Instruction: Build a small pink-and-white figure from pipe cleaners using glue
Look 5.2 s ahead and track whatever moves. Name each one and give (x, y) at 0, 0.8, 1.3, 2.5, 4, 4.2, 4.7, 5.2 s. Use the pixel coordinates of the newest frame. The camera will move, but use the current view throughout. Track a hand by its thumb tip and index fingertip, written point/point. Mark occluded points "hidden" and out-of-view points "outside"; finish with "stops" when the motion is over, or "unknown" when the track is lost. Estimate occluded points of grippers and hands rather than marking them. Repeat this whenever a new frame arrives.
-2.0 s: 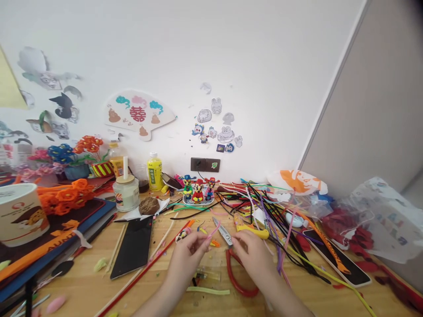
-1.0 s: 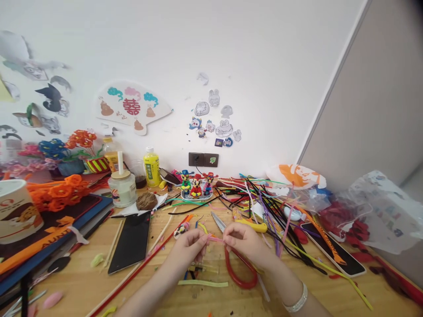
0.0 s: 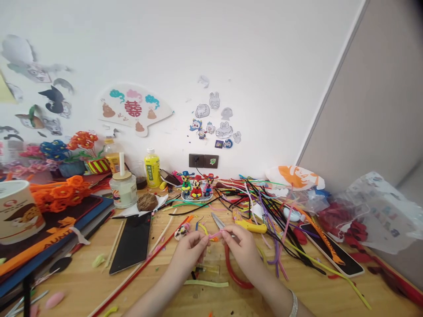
short pink pipe cleaner: (214, 235) (214, 238) (214, 238) (215, 243) (213, 245) (215, 244) (218, 250) (218, 250)
left hand: (214, 235)/(206, 249) (209, 237)/(204, 250) (212, 239)/(214, 245) (213, 246)/(215, 250) (211, 250)/(209, 254) (210, 244)/(209, 250) (216, 249)/(217, 255) (216, 248)/(216, 253)
right hand: (222, 232)/(218, 236) (220, 233)/(215, 244) (219, 232)/(219, 246) (220, 236)/(222, 250) (216, 248)/(218, 258) (217, 237)/(217, 252) (217, 249)/(223, 260) (218, 245)/(222, 257)

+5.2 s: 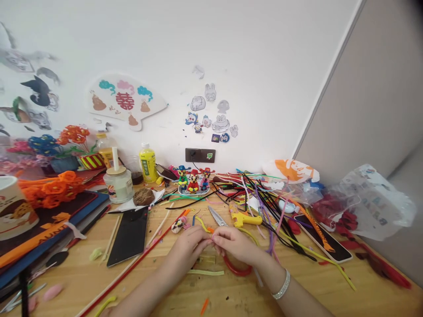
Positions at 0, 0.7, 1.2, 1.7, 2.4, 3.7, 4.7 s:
short pink pipe cleaner: (213, 241) (215, 250) (216, 242) (216, 245) (196, 212) (208, 224) (213, 229)
small translucent lighter: (207, 259) hidden hidden hidden hidden (217, 232) (218, 238)
left hand: (211, 240)/(211, 245) (210, 254)/(212, 256) (208, 247)/(210, 247) (210, 251)/(211, 257) (193, 223)/(195, 222) (202, 234)/(205, 234) (205, 238)/(209, 238)
right hand: (213, 236)/(217, 248) (217, 250)/(223, 256) (215, 239)/(223, 248) (216, 241)/(225, 250) unknown

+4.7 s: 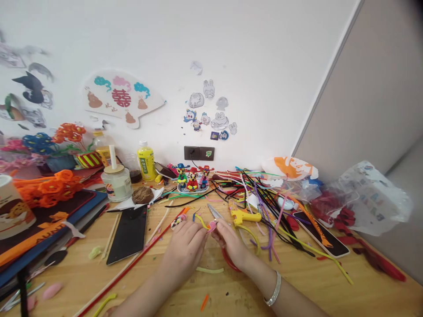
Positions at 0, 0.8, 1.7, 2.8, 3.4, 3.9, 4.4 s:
short pink pipe cleaner: (212, 226) (211, 225) (208, 222) (207, 223) (208, 224) (208, 225) (206, 221)

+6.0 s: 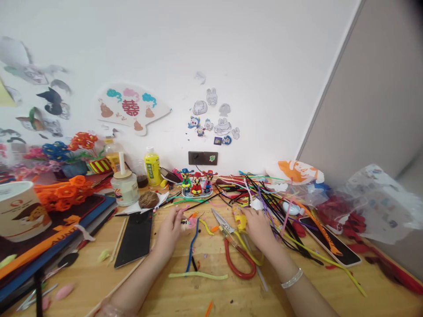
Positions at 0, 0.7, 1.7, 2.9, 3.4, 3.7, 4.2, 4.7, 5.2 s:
short pink pipe cleaner: hidden (197, 223) (211, 232) (220, 237) (214, 235) (214, 235) (212, 235) (216, 238) (216, 236)
pink-and-white pipe cleaner figure head: hidden (194, 239) (210, 255) (220, 254) (209, 238) (210, 241) (209, 243) (214, 255) (212, 258)
right hand: (250, 220)/(241, 211) (251, 220)/(244, 208) (214, 234)/(214, 234) (222, 236)/(215, 235) (215, 239)/(211, 234) (215, 236)/(211, 236) (213, 235)/(210, 236) (216, 239)/(213, 237) (216, 238)/(215, 238)

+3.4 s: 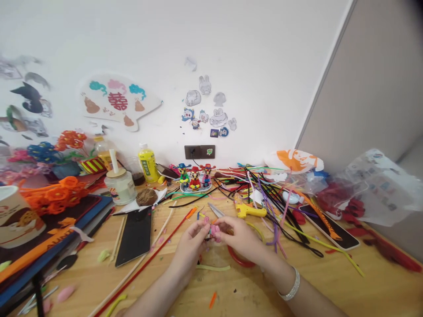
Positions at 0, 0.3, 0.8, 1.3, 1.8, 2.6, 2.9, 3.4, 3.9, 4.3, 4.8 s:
short pink pipe cleaner: (213, 229) (213, 228) (212, 229) (216, 232) (216, 229) (214, 232) (215, 230) (218, 228) (217, 227) (204, 223) (208, 218)
pink-and-white pipe cleaner figure head: (209, 232) (211, 236) (211, 238) (217, 249) (214, 252) (205, 249) stops
left hand: (214, 225)/(212, 229) (213, 226)/(210, 230) (211, 227)/(208, 229) (222, 237)/(217, 241) (222, 235)/(218, 245) (221, 235)/(218, 244) (218, 232)/(216, 240) (219, 233)/(216, 239) (217, 232)/(213, 240) (208, 224)/(205, 231) (209, 224)/(208, 229)
right hand: (215, 233)/(210, 227) (215, 230)/(211, 230) (213, 229)/(210, 229) (216, 232)/(213, 231) (216, 231)/(215, 231) (219, 230)/(217, 236) (219, 230)/(215, 233) (220, 226)/(218, 231) (224, 221)/(221, 226) (236, 219)/(234, 221) (229, 221)/(225, 216)

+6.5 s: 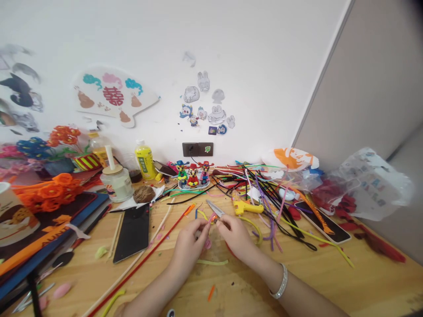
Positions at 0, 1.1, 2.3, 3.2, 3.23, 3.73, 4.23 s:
short pink pipe cleaner: (211, 220) (212, 220) (211, 215) (212, 225) (213, 225) (208, 227) (201, 219)
small translucent lighter: (218, 223) (217, 223) (215, 237) stops
left hand: (210, 225)/(212, 229) (210, 226)/(211, 230) (212, 222)/(209, 229) (215, 227)/(212, 233) (215, 227)/(212, 233) (210, 221)/(207, 225) (203, 215)/(202, 219)
right hand: (218, 223)/(219, 232) (217, 225)/(218, 232) (218, 218)/(214, 219) (216, 226)/(214, 229) (216, 226)/(214, 230) (244, 209)/(238, 203) (251, 204)/(247, 196)

